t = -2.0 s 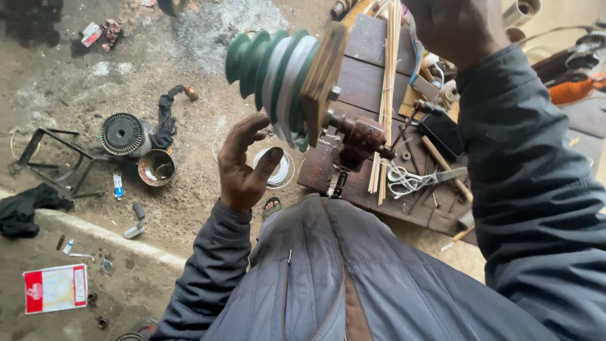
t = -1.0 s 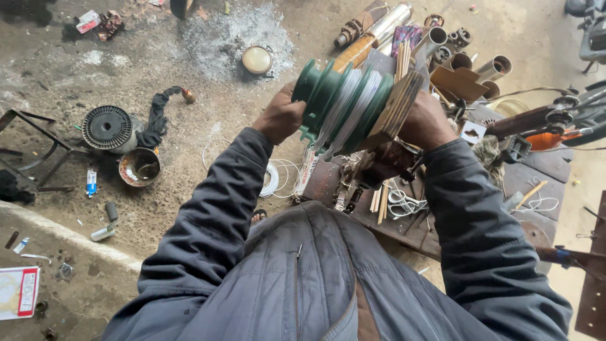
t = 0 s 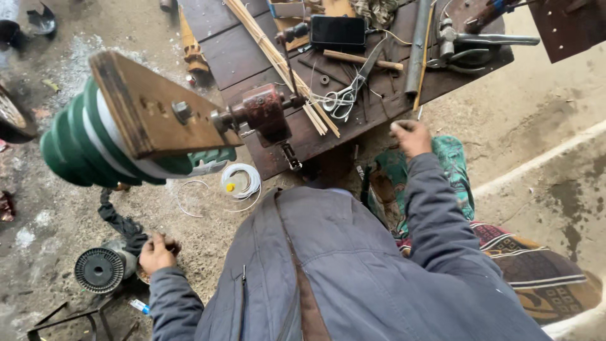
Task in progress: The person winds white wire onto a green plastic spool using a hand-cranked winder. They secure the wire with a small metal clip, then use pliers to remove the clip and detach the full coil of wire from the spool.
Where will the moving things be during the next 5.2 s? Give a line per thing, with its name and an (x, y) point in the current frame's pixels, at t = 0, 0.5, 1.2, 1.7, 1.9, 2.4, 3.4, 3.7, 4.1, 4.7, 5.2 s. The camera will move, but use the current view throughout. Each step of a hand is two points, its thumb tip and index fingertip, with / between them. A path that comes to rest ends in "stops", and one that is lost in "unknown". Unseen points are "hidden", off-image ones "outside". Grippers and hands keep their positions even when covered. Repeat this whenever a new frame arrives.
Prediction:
green stepped spool wound with white wire: (95, 142) (95, 142) (114, 121) (109, 110) (109, 115) (89, 123) (114, 133) (123, 126) (136, 106) (136, 106) (120, 127)
plywood winder arm with holes: (166, 109) (166, 109) (166, 109) (166, 109) (169, 82) (164, 94) (187, 90) (192, 83) (190, 57) (189, 61) (175, 75)
metal pliers: (461, 62) (461, 62) (461, 62) (461, 62) (442, 84) (486, 70) hidden (71, 281) (224, 163) (236, 156) (223, 167)
left hand: (150, 220)/(160, 224) (167, 218)/(174, 216) (177, 190)/(157, 167) (171, 181)/(137, 143) (177, 168)/(143, 128) (176, 173)/(131, 119) (219, 151)/(197, 118) (227, 141)/(197, 103) (228, 124)/(199, 82) (227, 123)/(194, 82) (218, 134)/(193, 102)
right hand: (388, 117)/(389, 117) (386, 86)/(393, 86) (445, 72)/(460, 50) (423, 96)/(435, 91) (421, 97)/(423, 96) (459, 94)/(461, 74) (253, 226)/(219, 166) (282, 198)/(260, 175) (298, 152)/(269, 115) (302, 151)/(278, 128) (298, 167)/(272, 138)

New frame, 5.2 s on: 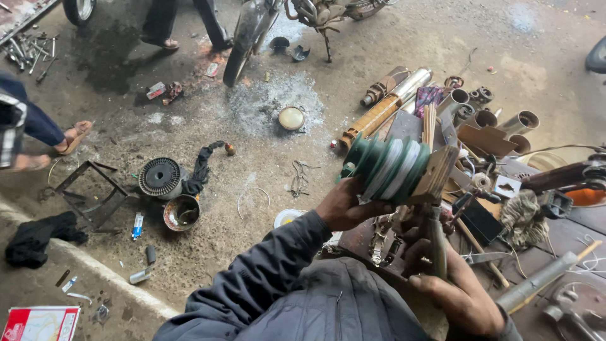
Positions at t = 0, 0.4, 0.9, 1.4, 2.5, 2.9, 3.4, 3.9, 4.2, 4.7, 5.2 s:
green stepped spool wound with white wire: (388, 169) (381, 169) (374, 161) (375, 161) (344, 147) (347, 148) (365, 154) (373, 164) (369, 166) (368, 162) (366, 160)
plywood winder arm with holes: (436, 175) (427, 178) (415, 175) (413, 171) (401, 176) (399, 171) (408, 172) (420, 175) (413, 180) (409, 176) (410, 175)
metal pliers: (436, 242) (450, 232) (480, 231) (472, 221) (548, 318) (558, 317) (533, 316) stops
small metal hex nut: hidden hidden (432, 183) (429, 182) (447, 189) (447, 189) (447, 189) (442, 188) (440, 187) hidden hidden
left hand: (387, 209)/(391, 182) (382, 211)/(384, 170) (379, 204)/(381, 172) (377, 200)/(378, 169) (352, 201)/(352, 161) (354, 195)/(359, 162) (360, 187)/(366, 160) (372, 202)/(381, 173) (370, 206)/(380, 179) (370, 199)/(378, 172) (371, 199)/(377, 167)
right hand: (417, 280)/(409, 245) (418, 282)/(401, 236) (466, 279)/(443, 222) (476, 265)/(444, 216) (517, 305)/(517, 309) (520, 291)/(545, 295) (443, 188)/(436, 185) (433, 181)/(420, 190) (425, 189)/(421, 188) (423, 178)/(417, 178) (419, 180)/(412, 182)

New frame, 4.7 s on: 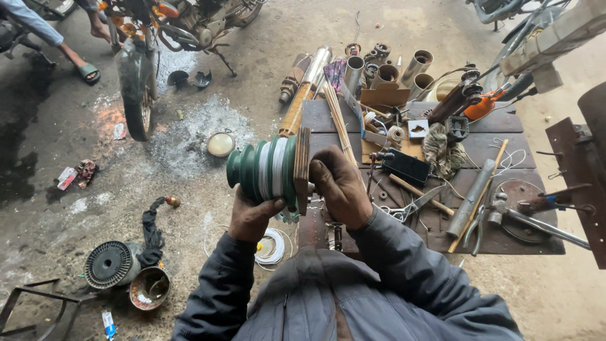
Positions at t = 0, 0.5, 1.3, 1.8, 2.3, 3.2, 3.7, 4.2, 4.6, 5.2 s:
green stepped spool wound with white wire: (265, 170) (261, 171) (259, 172) (261, 173) (263, 172) (274, 171) (279, 166) (253, 176) (223, 172) (237, 173)
small metal hex nut: hidden hidden (316, 167) (316, 166) (313, 163) (321, 165) (346, 161) (370, 158) (384, 190) (397, 220)
round metal washer: hidden hidden hidden hidden hidden hidden hidden (370, 161) (392, 199) (411, 231)
left hand: (281, 204)/(279, 175) (279, 205)/(276, 171) (277, 208)/(274, 173) (279, 207)/(274, 170) (279, 208)/(274, 172) (289, 204)/(287, 175) (295, 198)/(293, 174) (271, 216)/(266, 180) (248, 222)/(249, 192) (257, 216)/(256, 182)
right hand: (313, 166)/(311, 167) (313, 168)/(310, 172) (315, 181)/(314, 167) (314, 180)/(315, 167) (317, 179)/(317, 160) (321, 179)/(320, 162) (329, 166)/(327, 154) (380, 173)/(383, 161) (421, 224)/(423, 221) (424, 219)/(427, 214)

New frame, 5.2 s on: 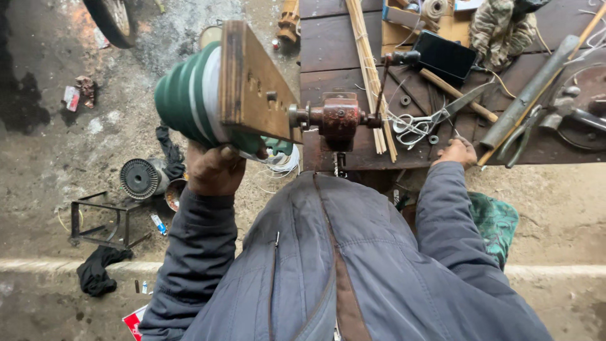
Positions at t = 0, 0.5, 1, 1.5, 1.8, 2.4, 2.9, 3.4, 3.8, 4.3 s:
green stepped spool wound with white wire: (194, 98) (171, 101) (217, 92) (223, 91) (224, 92) (202, 66) (209, 89) (194, 116) (181, 125) (174, 126)
plywood winder arm with holes: (259, 90) (259, 90) (259, 90) (270, 93) (276, 85) (283, 89) (296, 84) (289, 87) stops
small metal hex nut: (423, 130) (432, 147) stops
green stepped half-form: (277, 146) (277, 146) hidden hidden hidden (286, 128) (286, 130) (281, 129) (283, 136) (283, 136)
left hand: (229, 153)/(226, 106) (221, 149)/(214, 105) (244, 140)/(237, 90) (250, 139)/(255, 103) (243, 139)/(249, 97) (206, 94)/(237, 86) (218, 105)/(232, 97) (209, 130)/(217, 118) (195, 145)/(205, 130) (191, 149)/(198, 129)
right hand: (455, 125)/(460, 119) (465, 133)/(468, 125) (404, 120)/(414, 101) (301, 135)/(301, 97) (300, 139)/(302, 104) (315, 135)/(318, 98) (324, 129)/(330, 86) (330, 130)/(340, 88) (419, 203)/(421, 212) (380, 230)/(381, 238)

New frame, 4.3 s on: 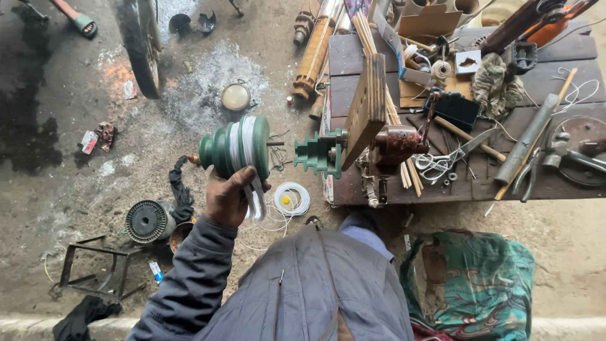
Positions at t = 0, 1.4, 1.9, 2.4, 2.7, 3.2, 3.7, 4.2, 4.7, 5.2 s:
green stepped spool wound with white wire: (235, 150) (300, 106) (331, 104) (313, 114) (298, 117) (282, 151) (288, 155) (293, 117) (299, 115) (299, 114)
round metal washer: (453, 176) (453, 176) (453, 176) (453, 176) (453, 176) (453, 176) (467, 182) (448, 140) (372, 114) (369, 109)
left hand: (250, 170)/(253, 154) (319, 144)/(322, 107) (344, 149)/(346, 110) (339, 163)/(339, 135) (329, 164)/(324, 131) (290, 171)/(292, 149) (296, 171)/(292, 153) (328, 165)/(322, 131) stops
right hand: (408, 267)/(408, 277) (432, 244)/(436, 249) (405, 213)/(407, 212) (454, 166)/(455, 153) (466, 157)/(466, 146) (482, 183)/(489, 177) (464, 176)/(470, 168) (468, 142)/(470, 134) (388, 110)/(372, 122) (373, 124)/(375, 107)

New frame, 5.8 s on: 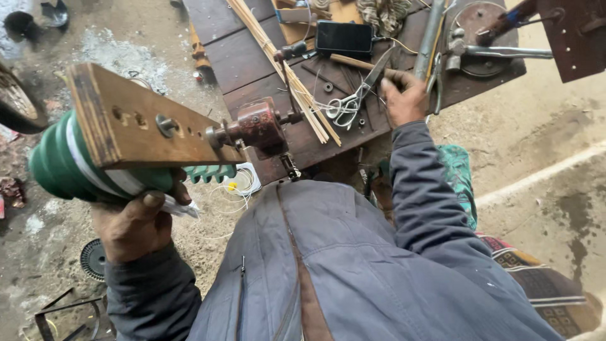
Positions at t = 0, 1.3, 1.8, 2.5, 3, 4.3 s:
green stepped spool wound with white wire: (76, 161) (100, 146) (109, 143) (107, 146) (109, 144) (220, 105)
plywood winder arm with holes: (147, 123) (147, 123) (147, 123) (147, 123) (147, 123) (271, 75)
small metal hex nut: (362, 122) (203, 103) (195, 100) (201, 102) (199, 100) hidden
green stepped half-form: (210, 172) (210, 172) (210, 172) (210, 172) hidden (190, 153)
left hand: (156, 194)/(141, 154) (166, 185)/(152, 146) (166, 182)/(158, 145) (167, 184)/(154, 146) (168, 183)/(163, 155) (188, 135)/(171, 103)
right hand: (379, 75)/(381, 68) (197, 115)/(181, 96) (186, 117)/(174, 98) (205, 93)/(183, 83) (172, 118)/(169, 104) (203, 216)/(189, 187)

